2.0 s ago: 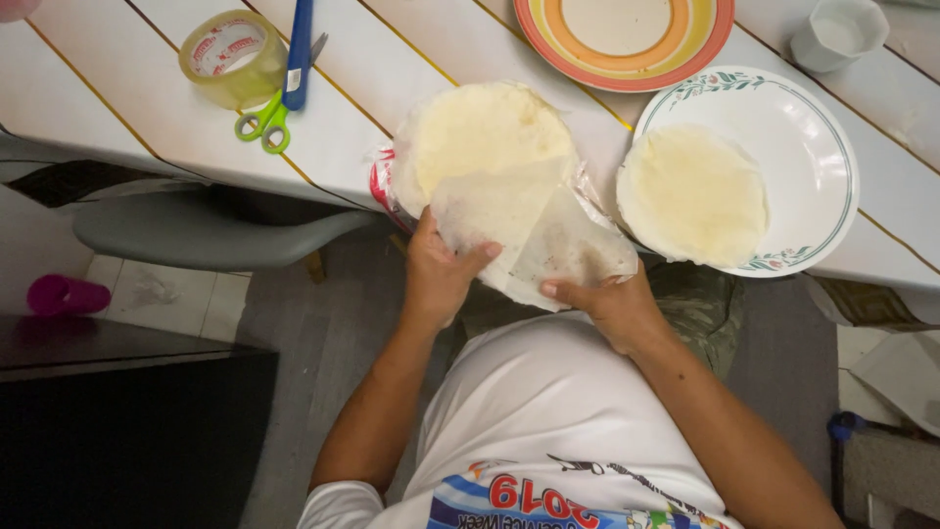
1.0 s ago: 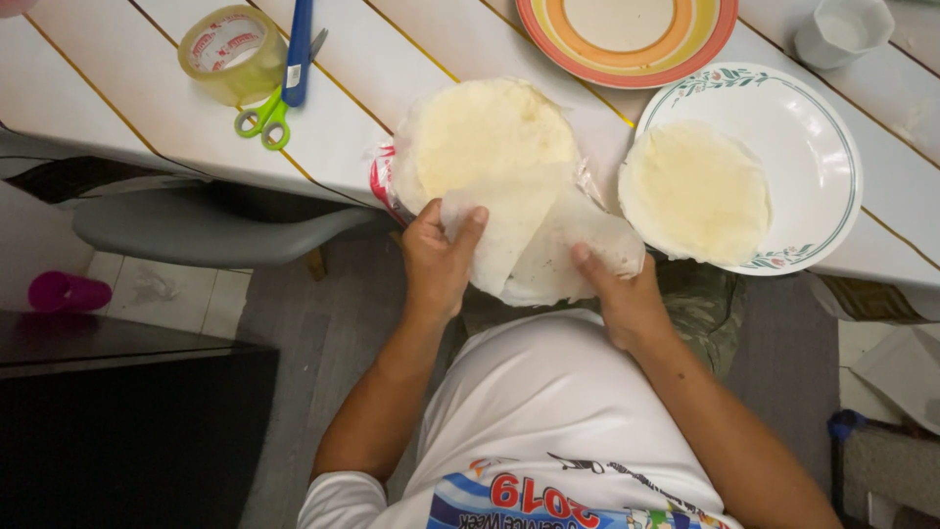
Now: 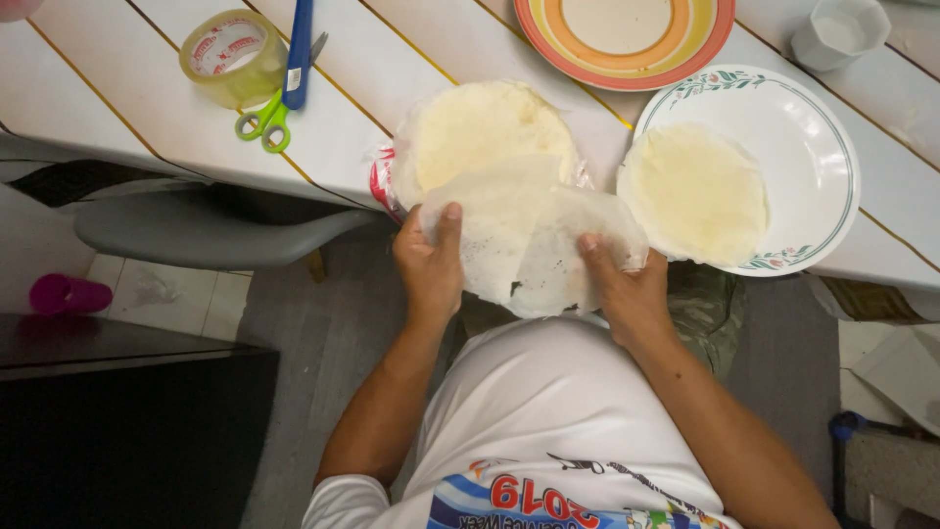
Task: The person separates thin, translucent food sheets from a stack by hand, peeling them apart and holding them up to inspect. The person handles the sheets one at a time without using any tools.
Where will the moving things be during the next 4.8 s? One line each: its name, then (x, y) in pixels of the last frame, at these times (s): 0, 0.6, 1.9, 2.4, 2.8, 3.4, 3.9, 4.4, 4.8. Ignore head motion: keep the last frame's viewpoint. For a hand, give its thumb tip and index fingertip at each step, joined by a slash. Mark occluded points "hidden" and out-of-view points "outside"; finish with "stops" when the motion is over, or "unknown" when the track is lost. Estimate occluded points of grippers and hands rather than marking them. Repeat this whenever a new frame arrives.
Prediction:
thin translucent food wrapper sheet: (496, 229) (493, 224) (487, 227) (485, 220) (478, 213) (490, 225) (501, 233) (489, 242) (495, 247)
thin translucent food wrapper sheet: (573, 248) (566, 240) (564, 247) (552, 243) (546, 244) (529, 265) (527, 275) (525, 290) (529, 296)
left hand: (452, 200)/(455, 216) (460, 212)/(454, 216) (457, 197)/(457, 203) (454, 181)/(454, 193) (441, 189)/(443, 200) (461, 204)/(461, 208) (489, 216)/(488, 223) (455, 213)/(457, 220) (473, 228)/(464, 223)
right hand: (580, 229)/(585, 238) (566, 238)/(577, 235) (556, 250)/(565, 237) (578, 229)/(581, 225) (574, 238)/(578, 238) (552, 252)/(555, 238) (530, 259)/(544, 245) (532, 263)/(538, 258) (541, 264)/(538, 258)

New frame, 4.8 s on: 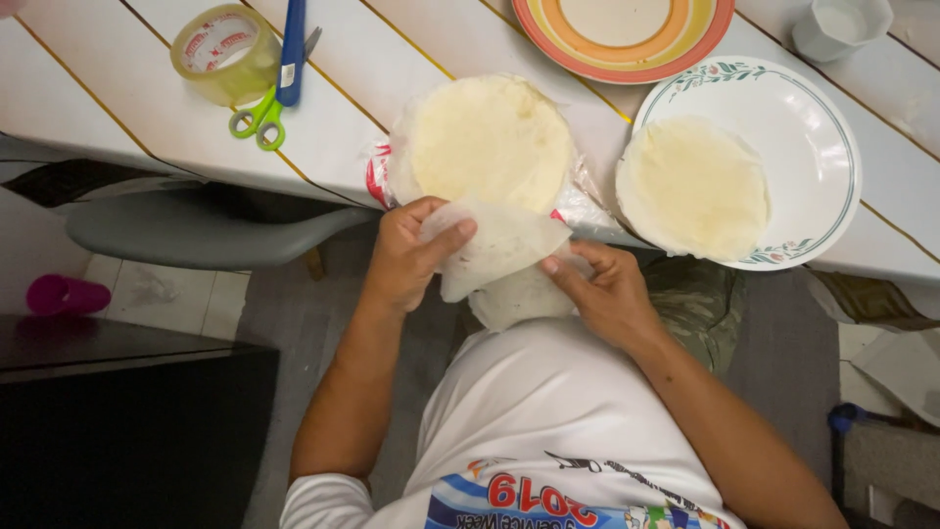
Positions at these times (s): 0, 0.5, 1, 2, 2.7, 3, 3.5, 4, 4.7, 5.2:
thin translucent food wrapper sheet: (493, 244) (499, 248) (503, 256) (504, 263) (513, 265) (517, 272) (516, 275) (512, 277) (515, 258) (514, 260)
thin translucent food wrapper sheet: (529, 292) (532, 294) (541, 289) (537, 289) (548, 279) (552, 278) (551, 279) (546, 274) (542, 284) (541, 284)
left hand: (472, 224)/(462, 220) (482, 233)/(476, 214) (515, 242)/(509, 224) (502, 223)/(498, 236) (526, 251)/(521, 241) (536, 240)/(535, 241) (528, 234)/(525, 244) (525, 236)/(523, 242) (523, 271)/(528, 236) (526, 271)/(525, 243)
right hand: (540, 261)/(537, 254) (548, 258)/(541, 256) (547, 252)/(545, 251) (549, 253)/(544, 257) (553, 245)/(549, 246) (560, 240)/(554, 246) (564, 239)/(556, 247) (536, 265)/(545, 246) (547, 255)/(551, 254) (541, 258)/(548, 250)

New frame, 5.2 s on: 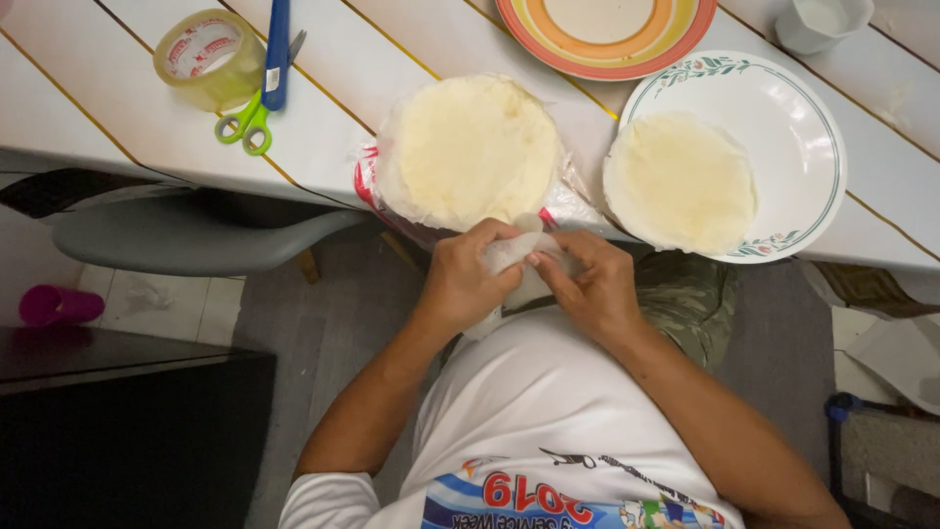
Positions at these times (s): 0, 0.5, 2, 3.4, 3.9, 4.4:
thin translucent food wrapper sheet: (504, 259) (504, 258) (488, 280) (493, 266) (486, 255) (475, 238)
thin translucent food wrapper sheet: (532, 282) (530, 283) (531, 277) (542, 269) (552, 257) (565, 236)
left hand: (516, 270)/(515, 241) (518, 268)/(514, 241) (512, 271)/(512, 254) (490, 247)/(482, 250) (478, 235)/(466, 243) (458, 212)/(449, 222)
right hand: (531, 256)/(537, 248) (535, 255)/(540, 250) (527, 263)/(531, 254) (556, 241)/(557, 245) (579, 229)/(576, 233) (601, 214)/(597, 220)

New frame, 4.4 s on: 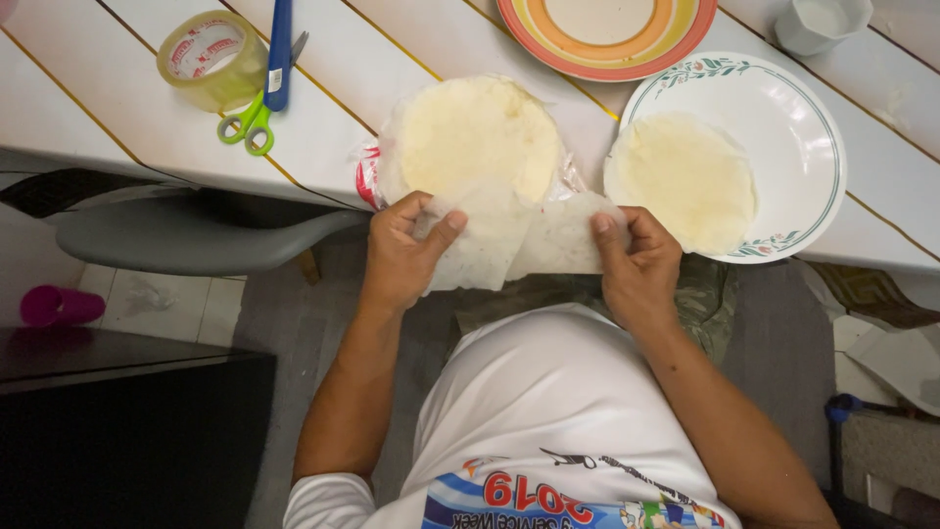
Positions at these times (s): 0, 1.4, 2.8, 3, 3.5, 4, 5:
thin translucent food wrapper sheet: (476, 238) (455, 226) (429, 218) (426, 218) (412, 215) (406, 220) (364, 218)
thin translucent food wrapper sheet: (566, 237) (568, 231) (567, 225) (568, 224) (565, 227) (576, 223) (598, 229)
left hand: (460, 213)/(450, 223) (418, 198)/(411, 202) (382, 190)/(378, 198) (379, 187)/(378, 196) (372, 181)/(366, 186) (362, 177)/(357, 184) (353, 181)/(343, 187)
right hand: (602, 215)/(598, 221) (621, 207)/(616, 215) (631, 207)/(627, 215) (636, 207)/(629, 216) (633, 208)/(629, 216) (653, 208)/(649, 215) (654, 208)/(651, 215)

